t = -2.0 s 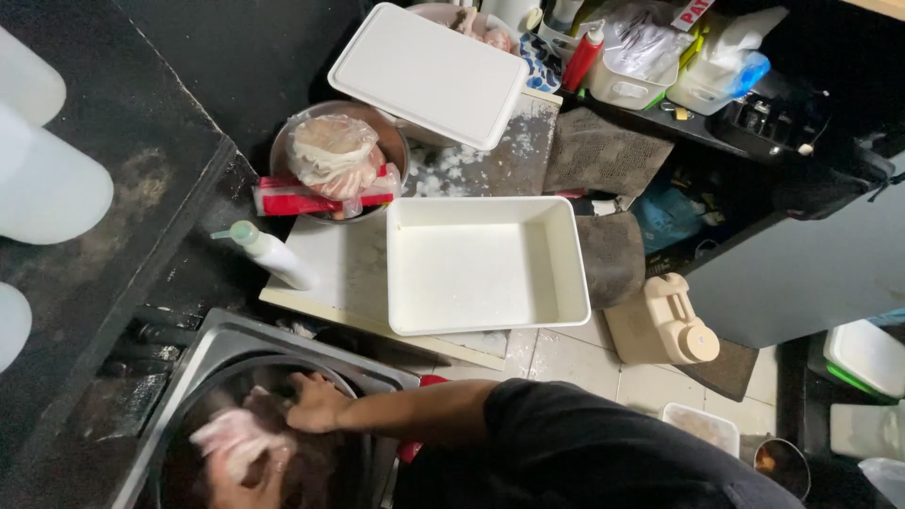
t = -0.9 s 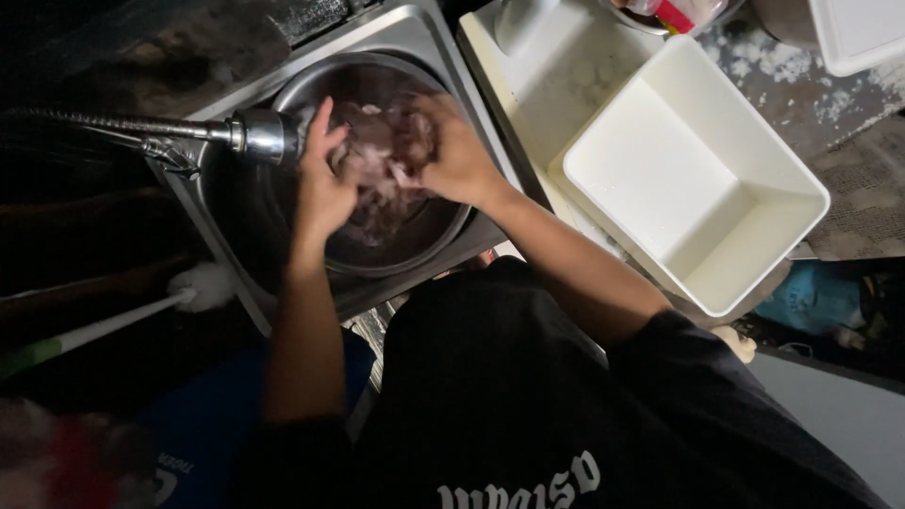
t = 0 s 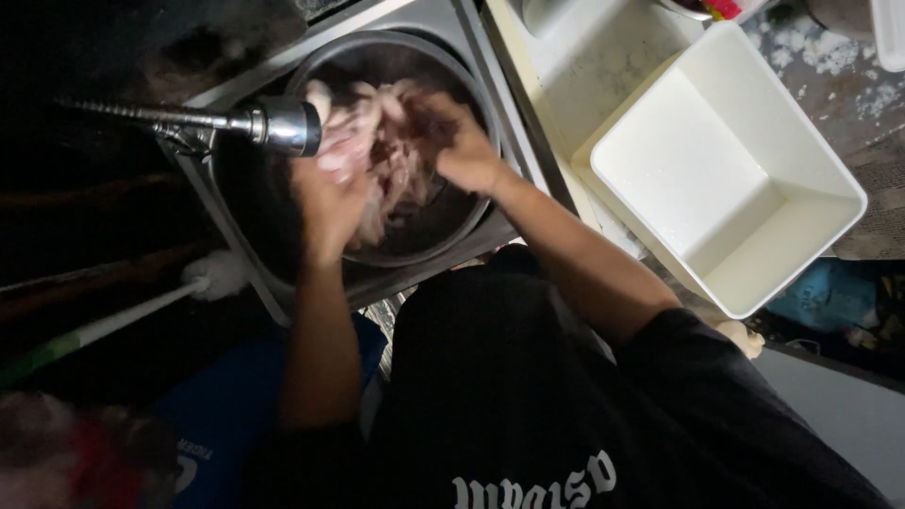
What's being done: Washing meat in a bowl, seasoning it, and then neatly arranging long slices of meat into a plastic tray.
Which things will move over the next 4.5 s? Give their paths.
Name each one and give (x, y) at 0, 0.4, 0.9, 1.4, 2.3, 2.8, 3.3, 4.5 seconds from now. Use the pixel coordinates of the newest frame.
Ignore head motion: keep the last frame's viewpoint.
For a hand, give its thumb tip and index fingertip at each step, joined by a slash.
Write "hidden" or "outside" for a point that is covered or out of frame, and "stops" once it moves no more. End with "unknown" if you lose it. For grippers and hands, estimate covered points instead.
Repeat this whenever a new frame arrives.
pile of raw meat slices: (375, 148) (387, 133) (397, 145) (409, 151) (396, 154) (389, 155) stops
brown sauce bottle with red cap: hidden hidden hidden hidden hidden hidden outside (511, 360)
left hand: (369, 161)/(325, 117) (424, 173)/(384, 129) (407, 172)/(370, 129) (393, 165)/(390, 152) unknown
right hand: (402, 144)/(406, 98) (440, 158)/(440, 149) (424, 177)/(427, 168) (494, 208)/(477, 187) unknown

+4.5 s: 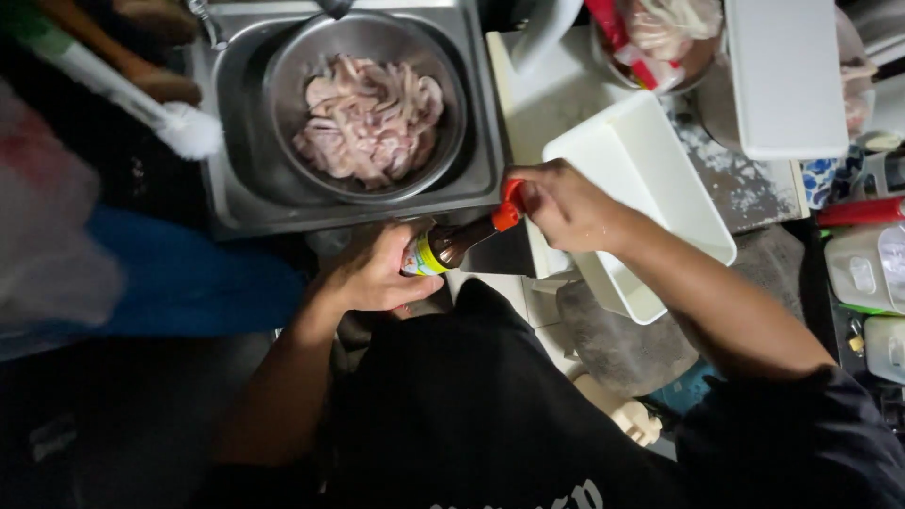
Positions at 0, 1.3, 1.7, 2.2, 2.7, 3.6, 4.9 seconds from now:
brown sauce bottle with red cap: (445, 246) (335, 164) (372, 84) (289, 123) (316, 114) (270, 180) (280, 175)
left hand: (444, 283)/(428, 264) (327, 191)/(307, 152) (367, 113)/(349, 85) (298, 141)/(269, 108) (329, 141)/(300, 106) (285, 188)/(263, 178) (298, 178)/(269, 175)
right hand: (524, 196)/(516, 214) (547, 187)/(527, 201) (553, 179)/(529, 194) (499, 161)/(496, 165) (424, 110)/(413, 86) (394, 140)/(357, 92) (384, 80)/(375, 57)

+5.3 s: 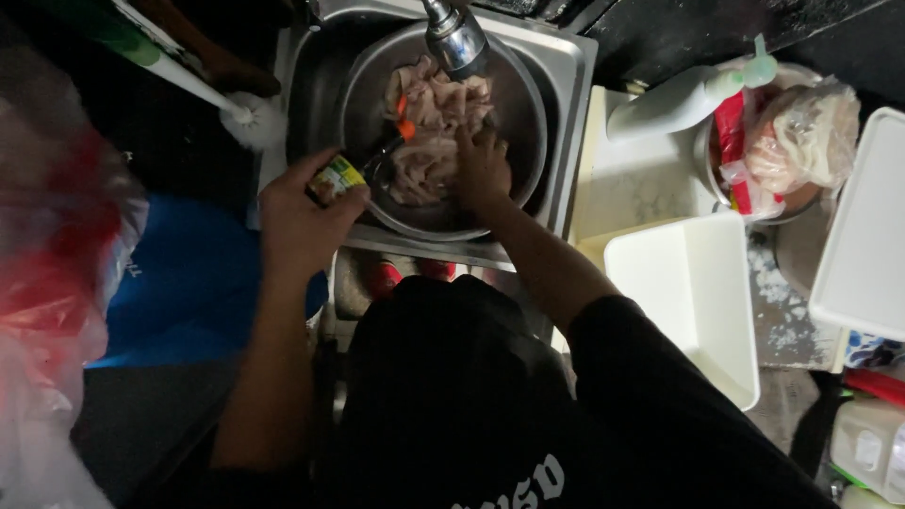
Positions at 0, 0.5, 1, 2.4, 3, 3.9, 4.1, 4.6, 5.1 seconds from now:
pile of raw meat slices: (436, 130) (441, 153) (434, 160) stops
large steel mixing bowl: (443, 131) (443, 131) (436, 145) (443, 146) (436, 143) (468, 146) stops
brown sauce bottle with red cap: (349, 170) (345, 177) (368, 152) (373, 138) (382, 153) (358, 137) (391, 165) (354, 166) (645, 359)
left hand: (365, 188)/(337, 154) (360, 192)/(335, 161) (374, 175)/(350, 136) (375, 173)/(355, 127) (382, 185)/(366, 158) (353, 170)/(338, 134) (389, 184)/(374, 149) (352, 187)/(336, 142) (657, 361)/(655, 341)
right hand: (452, 180)/(461, 123) (475, 123)/(487, 101) (489, 156)/(488, 139) (520, 150)/(514, 134) (531, 151)/(520, 131) (654, 314)/(660, 292) (670, 329)/(674, 307) (669, 317)/(663, 294) (872, 423)/(847, 375)

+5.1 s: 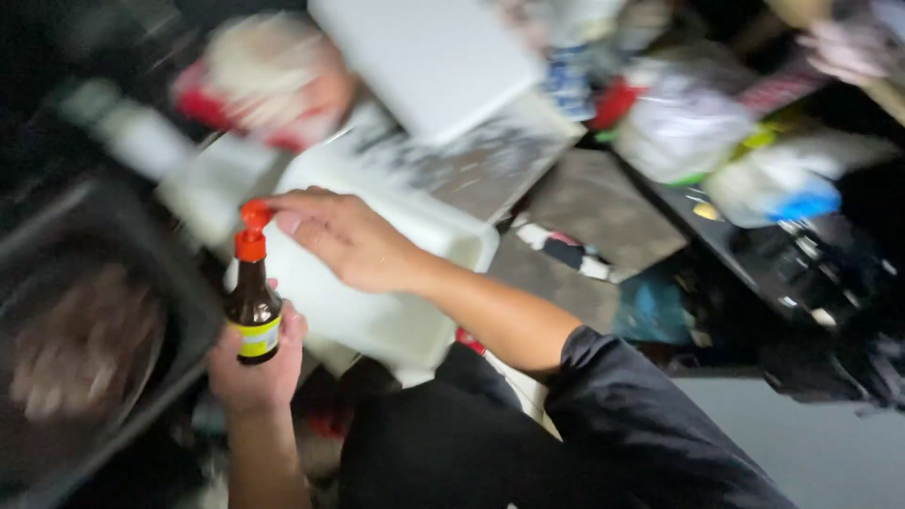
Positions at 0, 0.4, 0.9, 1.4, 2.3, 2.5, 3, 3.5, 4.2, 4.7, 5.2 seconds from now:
pile of raw meat slices: (82, 346) (82, 346) hidden hidden (173, 248) (187, 260) (139, 259) (125, 288) (176, 280) (96, 274) (187, 275)
brown sauce bottle with red cap: (254, 311) (627, 126) outside outside hidden hidden hidden hidden hidden hidden hidden
left hand: (283, 298)/(278, 285) (556, 151)/(567, 141) outside outside (203, 259)/(177, 234) (191, 262)/(173, 255) (99, 265)/(103, 262) (98, 267)/(122, 271) (128, 260)/(137, 268) (80, 269)/(61, 253) (105, 262)/(109, 278)
right hand: (295, 215)/(258, 201) (744, 90)/(728, 39) (855, 215)/(865, 193) (758, 230)/(761, 215) (230, 307)/(219, 295) (216, 287)/(205, 274) (170, 220)/(177, 216) (94, 262)/(103, 249) (177, 233)/(208, 237) (124, 249)/(123, 236) (177, 258)/(200, 259)

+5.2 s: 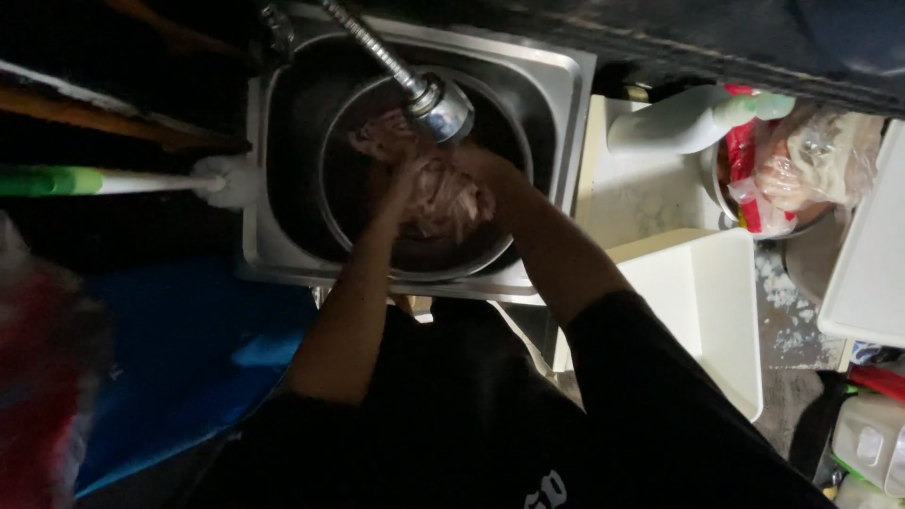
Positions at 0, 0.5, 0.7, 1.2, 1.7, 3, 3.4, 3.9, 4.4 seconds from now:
pile of raw meat slices: (436, 191) (419, 199) (422, 184) (424, 202) (445, 189) (421, 201) (440, 174) (430, 195) (437, 201)
left hand: (409, 141)/(377, 135) (441, 171)/(415, 145) (443, 173)/(432, 151) (427, 163)/(408, 154) (425, 146)/(424, 125) (429, 144)/(409, 149) (438, 178)/(413, 134) (440, 159)/(422, 156) (434, 210)/(424, 173)
right hand: (426, 152)/(430, 159) (444, 182)/(454, 159) (486, 160)/(498, 147) (442, 164)/(438, 152) (498, 158)/(504, 147) (434, 155)/(433, 157) (456, 177)/(463, 138) (451, 149)/(462, 143) (462, 215)/(451, 205)

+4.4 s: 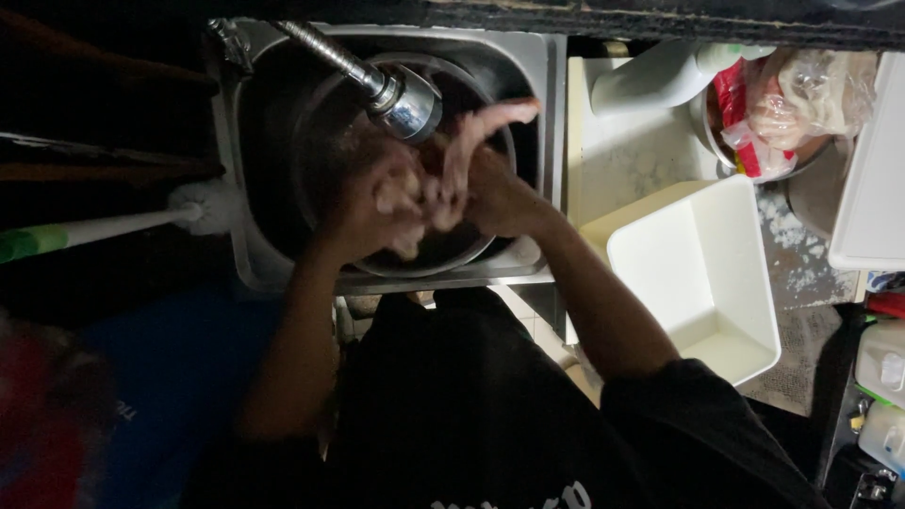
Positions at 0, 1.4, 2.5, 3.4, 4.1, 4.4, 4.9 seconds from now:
pile of raw meat slices: (421, 191) (416, 154) (418, 161) stops
long pork belly slice: hidden hidden (494, 185) (700, 273) (730, 294) (713, 270) (695, 255)
left hand: (420, 201)/(404, 164) (396, 185)/(387, 158) (501, 202)/(507, 211) (591, 252)/(573, 252) (719, 207)/(705, 218) (676, 200)/(683, 195) (680, 260)/(708, 254)
right hand: (449, 201)/(437, 192) (534, 215)/(537, 188) (503, 257)/(503, 218) (853, 321)/(835, 303) (787, 361)/(778, 365) (735, 345)/(749, 337) (645, 288)/(665, 266)

